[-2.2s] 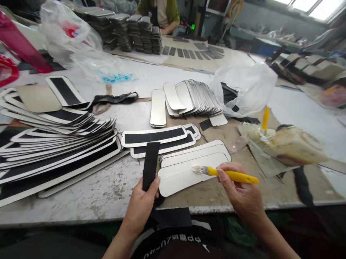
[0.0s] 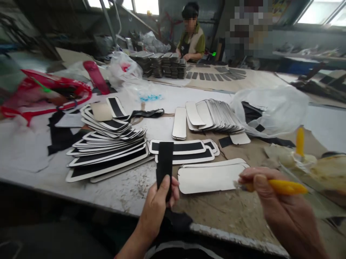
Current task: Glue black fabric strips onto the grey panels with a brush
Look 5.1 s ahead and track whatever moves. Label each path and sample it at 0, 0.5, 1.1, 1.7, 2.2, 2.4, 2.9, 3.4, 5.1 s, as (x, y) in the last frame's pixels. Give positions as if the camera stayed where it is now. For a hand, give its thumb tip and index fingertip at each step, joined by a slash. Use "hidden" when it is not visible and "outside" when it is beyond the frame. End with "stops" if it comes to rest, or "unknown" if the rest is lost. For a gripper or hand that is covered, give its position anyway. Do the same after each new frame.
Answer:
yellow-handled glue brush: (270, 186) (210, 190) (259, 181) (209, 175) (190, 171) (189, 171) (241, 177) (232, 166) (270, 172)
bunch of black fabric strips: (164, 173) (186, 192) (206, 225) (169, 189) (168, 185) (169, 184) (170, 182) (170, 180) hidden
black fabric strip: hidden (188, 180) (229, 191) (218, 196) (205, 185) (204, 185) (209, 182) (205, 178) (207, 180)
left hand: (168, 176)/(177, 184) (194, 194)/(200, 206) (212, 229)/(214, 242) (183, 180)/(178, 182) (179, 179)/(177, 183) (181, 177)/(177, 183) (181, 178)/(176, 185) (183, 179)/(175, 186) unknown
right hand: (252, 177)/(242, 176) (192, 179)/(197, 185) (259, 163)/(254, 166) (200, 181)/(210, 186) (188, 175)/(192, 177) (188, 174)/(191, 176) (231, 178)/(236, 184) (231, 167)/(234, 169) (258, 167)/(261, 178)

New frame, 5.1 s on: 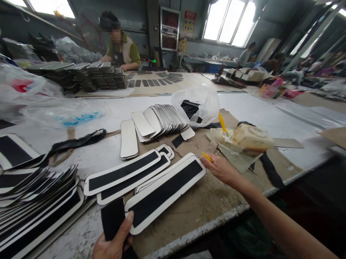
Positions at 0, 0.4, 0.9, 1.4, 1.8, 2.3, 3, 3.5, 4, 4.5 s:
yellow-handled glue brush: (209, 158) (214, 173) (211, 194) (211, 189) (209, 192) (209, 191) (209, 191) (205, 183) (203, 182) (200, 172)
bunch of black fabric strips: hidden (115, 238) (107, 247) (108, 239) (103, 244) (100, 244) (101, 240) (101, 241) (104, 239) (104, 229)
grey rounded panel: (165, 193) (170, 193) (165, 205) (165, 205) (162, 208) (160, 210) (159, 209) (156, 207) (158, 206) (158, 198)
black fabric strip: (165, 193) (171, 191) (167, 204) (167, 203) (164, 206) (163, 208) (162, 208) (158, 206) (159, 205) (159, 197)
right hand: (200, 158)/(205, 165) (199, 172)/(210, 177) (200, 178)/(207, 186) (195, 184)/(206, 191) (192, 188)/(205, 196) (193, 191)/(202, 196) (190, 191)/(198, 196) (191, 175)/(200, 188) (188, 182)/(200, 189) (186, 169)/(193, 178)

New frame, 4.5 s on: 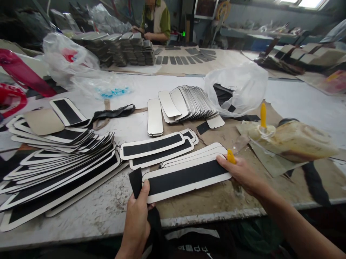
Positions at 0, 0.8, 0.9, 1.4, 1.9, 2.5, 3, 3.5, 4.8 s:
yellow-handled glue brush: (232, 164) (198, 170) (199, 172) (200, 176) (195, 180) (207, 161) (240, 164) (235, 159) (200, 125)
bunch of black fabric strips: (138, 189) (140, 184) (140, 185) (144, 188) (151, 189) (145, 186) (143, 181) (138, 180) (119, 173)
grey rounded panel: (185, 177) (190, 184) (190, 185) (197, 192) (202, 195) (192, 188) (191, 177) (188, 168) (158, 154)
black fabric strip: (185, 177) (190, 185) (190, 185) (197, 192) (202, 195) (192, 188) (191, 177) (188, 168) (158, 154)
left hand: (153, 180)/(152, 185) (150, 178)/(151, 173) (151, 178)/(151, 173) (154, 181)/(155, 176) (159, 182)/(159, 174) (156, 179)/(155, 178) (155, 175)/(155, 175) (149, 169)/(152, 171) (133, 165)/(136, 160)
right hand: (217, 157)/(222, 168) (190, 178)/(197, 176) (191, 179)/(198, 178) (190, 186)/(198, 181) (188, 187)/(195, 186) (209, 160)/(208, 162) (227, 162)/(232, 170) (220, 146)/(218, 154) (183, 121)/(192, 128)

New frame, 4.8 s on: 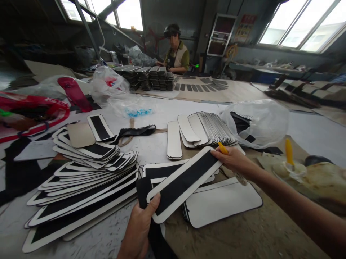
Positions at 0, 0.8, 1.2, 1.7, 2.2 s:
yellow-handled glue brush: (229, 158) (252, 202) (245, 222) (247, 233) (251, 223)
bunch of black fabric strips: (146, 199) (152, 258) outside outside outside
grey rounded panel: (185, 183) (195, 197) (181, 197) (181, 206) (188, 200)
black fabric strip: (185, 183) (195, 197) (181, 197) (181, 206) (188, 200)
left hand: (162, 193)/(161, 186) (159, 214)/(158, 219) (181, 221)/(180, 229) (160, 217)/(154, 212) (145, 213)/(140, 220)
right hand: (211, 151)/(219, 158) (236, 184)/(244, 200) (227, 200)/(232, 215) (227, 211)/(230, 229) (233, 202)/(237, 216)

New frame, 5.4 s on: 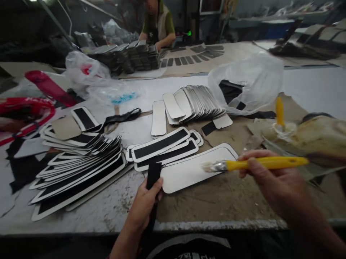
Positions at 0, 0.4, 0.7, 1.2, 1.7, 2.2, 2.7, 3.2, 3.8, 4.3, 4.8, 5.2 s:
yellow-handled glue brush: (253, 164) (190, 175) (209, 169) (237, 162) (190, 181) (235, 170) (253, 176) (191, 186) (181, 200) (237, 201) (196, 183) (175, 173)
bunch of black fabric strips: (154, 181) (151, 184) (151, 183) (152, 183) (151, 184) (150, 183) (148, 184) (133, 199) (160, 224) (196, 228) (162, 223) (145, 195)
black fabric strip: hidden hidden hidden hidden hidden hidden hidden hidden (160, 214) (211, 203) (195, 191) (186, 183)
left hand: (164, 177)/(160, 186) (160, 178)/(159, 186) (159, 179)/(158, 187) (161, 180)/(157, 190) (159, 181)/(158, 192) (160, 181)/(158, 194) (158, 181)/(158, 189) (139, 188)/(147, 193) (168, 210)/(177, 214) (203, 233)/(208, 241) (164, 224)/(173, 224) (158, 184)/(158, 183)
right hand: (237, 164)/(233, 162) (188, 171)/(189, 170) (204, 166)/(205, 166) (233, 161)/(232, 160) (192, 179)/(191, 177) (230, 168)/(229, 166) (243, 172)/(241, 167) (180, 185)/(178, 184) (160, 199)/(172, 209) (220, 179)/(219, 177) unknown

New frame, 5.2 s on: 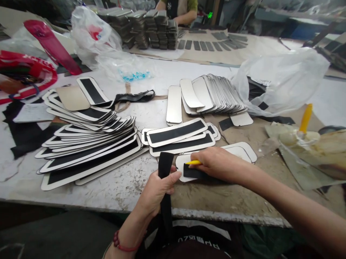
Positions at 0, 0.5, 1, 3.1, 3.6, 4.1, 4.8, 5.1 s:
yellow-handled glue brush: (196, 163) (186, 164) (255, 162) hidden (277, 181) (289, 185) (281, 183) (269, 179)
bunch of black fabric strips: (165, 180) (168, 174) (168, 170) (167, 182) (162, 186) (166, 185) (169, 181) (161, 189)
grey rounded panel: (212, 163) (212, 163) (212, 163) (219, 175) (216, 179) (221, 183) (222, 175) (215, 172)
black fabric strip: (208, 175) (203, 172) (209, 168) (219, 175) (215, 179) (220, 182) (222, 175) (214, 173)
left hand: (181, 171)/(176, 170) (182, 167)/(177, 171) (182, 167)/(174, 172) (178, 175)/(173, 184) (180, 179)/(174, 177) (185, 181)/(175, 176) (177, 167)/(178, 174) (166, 168)/(171, 173)
right hand: (194, 165)/(198, 167) (187, 162)/(188, 165) (240, 162)/(244, 167) unknown

